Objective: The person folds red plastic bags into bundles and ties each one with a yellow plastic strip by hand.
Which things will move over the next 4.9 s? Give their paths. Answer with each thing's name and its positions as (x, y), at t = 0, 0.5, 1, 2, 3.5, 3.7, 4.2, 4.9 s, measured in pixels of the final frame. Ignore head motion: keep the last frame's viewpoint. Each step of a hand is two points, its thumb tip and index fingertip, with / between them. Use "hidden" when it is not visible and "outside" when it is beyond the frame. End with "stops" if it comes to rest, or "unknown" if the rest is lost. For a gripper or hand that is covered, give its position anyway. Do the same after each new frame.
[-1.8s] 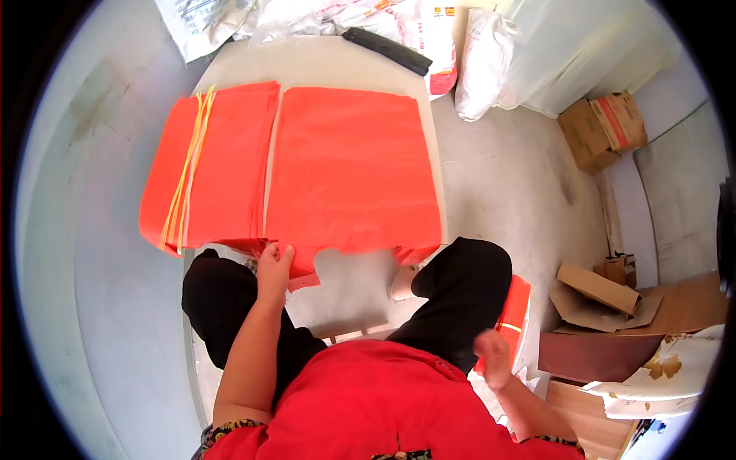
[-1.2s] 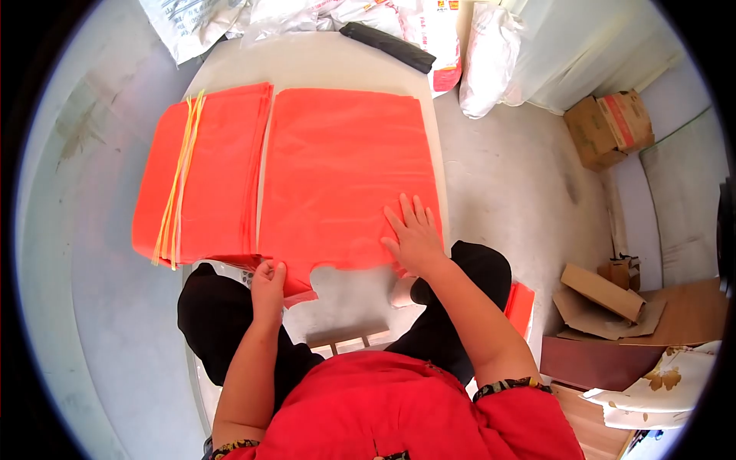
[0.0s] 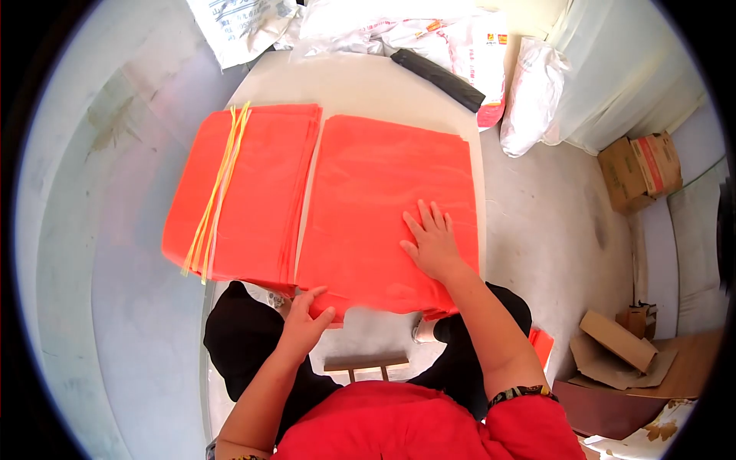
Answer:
left hand: (332, 311)/(324, 289) (329, 311)/(325, 291) (328, 312)/(325, 289) (367, 264)/(365, 230) unknown

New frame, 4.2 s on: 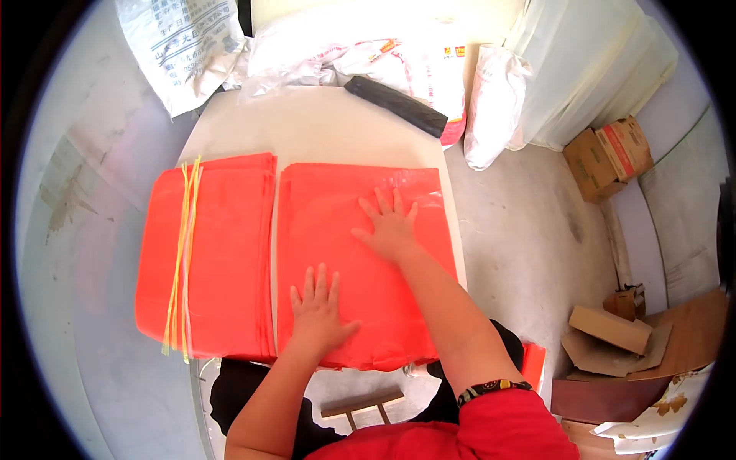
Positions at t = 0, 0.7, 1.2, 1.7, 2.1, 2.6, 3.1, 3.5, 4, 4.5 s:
right hand: (353, 231)/(364, 199) (366, 208)/(379, 180) (334, 230)/(329, 201) (370, 228)/(371, 199) (385, 224)/(388, 195) (379, 314)/(364, 284) (406, 333)/(398, 302) (401, 362)/(388, 340) (397, 336)/(389, 309) (402, 328)/(396, 302)

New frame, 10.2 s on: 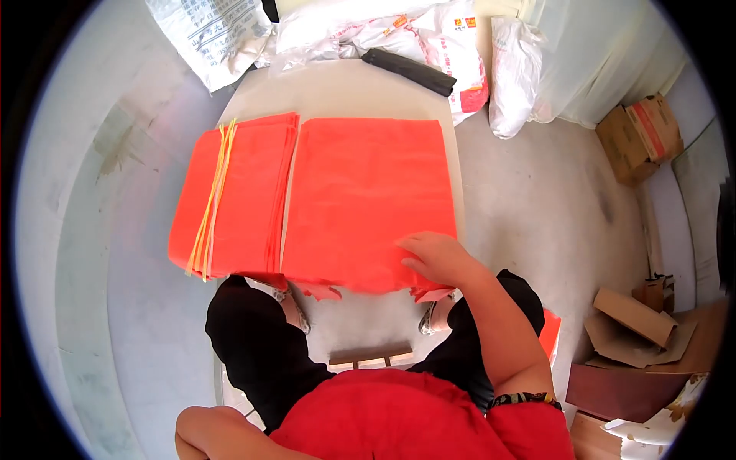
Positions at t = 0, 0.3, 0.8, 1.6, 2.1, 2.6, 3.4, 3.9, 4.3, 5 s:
left hand: outside (321, 365)/(345, 346) (280, 277)/(291, 273) (308, 310)/(311, 310) (308, 304)/(314, 302) (279, 277)/(293, 275) (325, 254)/(320, 244) (324, 255)/(317, 244) (380, 292)/(379, 269) (374, 269)/(375, 264)
right hand: (407, 261)/(401, 244) (408, 266)/(401, 250) (414, 261)/(406, 245) (373, 281)/(365, 269) (324, 340)/(315, 315) (325, 312)/(313, 303) (378, 245)/(376, 231) (378, 245)/(374, 231) (378, 252)/(376, 238) (387, 262)/(385, 250)

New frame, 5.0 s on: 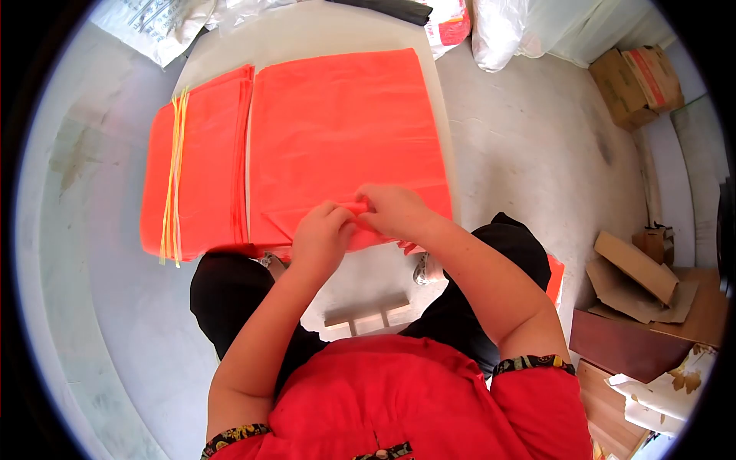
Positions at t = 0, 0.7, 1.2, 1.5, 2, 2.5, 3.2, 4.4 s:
stack of red plastic bags: (344, 141) (354, 145) (358, 148) (358, 150) (355, 153) (351, 153) stops
left hand: (350, 226)/(350, 220) (362, 244)/(352, 225) (356, 244)/(349, 223) (356, 240)/(350, 222) (355, 236)/(349, 223) (358, 240)/(349, 222) (360, 237)/(348, 221) (362, 226)/(349, 222)
right hand: (365, 215)/(362, 202) (422, 196)/(420, 186) (454, 208)/(450, 195) (445, 217)/(447, 187) (439, 215)/(445, 187) (436, 251)/(452, 223) (440, 227)/(453, 205) (434, 205)/(448, 181)

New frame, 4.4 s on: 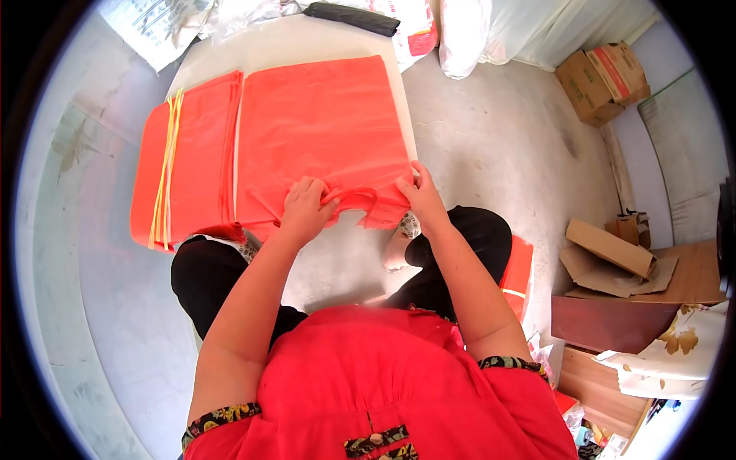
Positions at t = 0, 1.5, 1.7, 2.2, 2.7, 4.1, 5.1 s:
left hand: (335, 200)/(324, 197) (331, 197)/(321, 195) (336, 205)/(323, 197) (335, 223)/(326, 197) (326, 212)/(327, 195) (330, 231)/(335, 222) (327, 196)/(324, 191)
right hand: (397, 177)/(410, 161) (398, 170)/(408, 156) (401, 185)/(419, 170) (409, 237)/(421, 207) (417, 229)/(413, 219) (331, 176)/(326, 185) (346, 176)/(334, 177)

